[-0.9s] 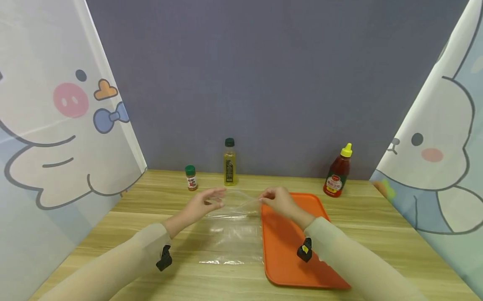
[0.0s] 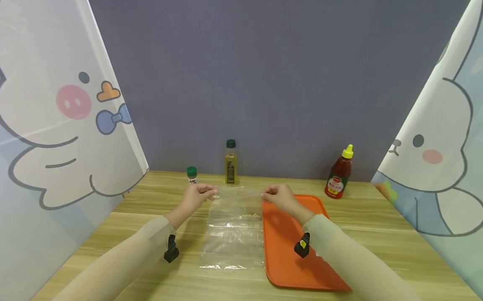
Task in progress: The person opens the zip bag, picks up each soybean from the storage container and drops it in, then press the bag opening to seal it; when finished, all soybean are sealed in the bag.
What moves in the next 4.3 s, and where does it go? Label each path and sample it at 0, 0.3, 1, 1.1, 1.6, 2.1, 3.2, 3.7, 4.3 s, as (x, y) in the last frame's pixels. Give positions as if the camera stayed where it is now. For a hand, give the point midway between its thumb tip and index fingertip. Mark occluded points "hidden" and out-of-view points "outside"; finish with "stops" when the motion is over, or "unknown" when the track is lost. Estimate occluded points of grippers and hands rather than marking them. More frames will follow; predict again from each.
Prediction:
left hand: (215, 194) (214, 193) (209, 196) (209, 197) (229, 189) (256, 196) (247, 197) (241, 198) (234, 198)

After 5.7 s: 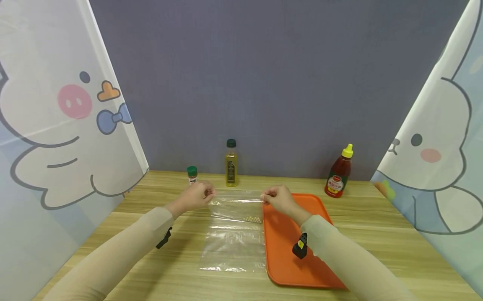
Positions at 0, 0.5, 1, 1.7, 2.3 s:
clear plastic zip bag: (235, 230) (235, 230) (226, 232) (221, 232) (221, 234)
right hand: (260, 200) (259, 200) (252, 200) (245, 199) (247, 200)

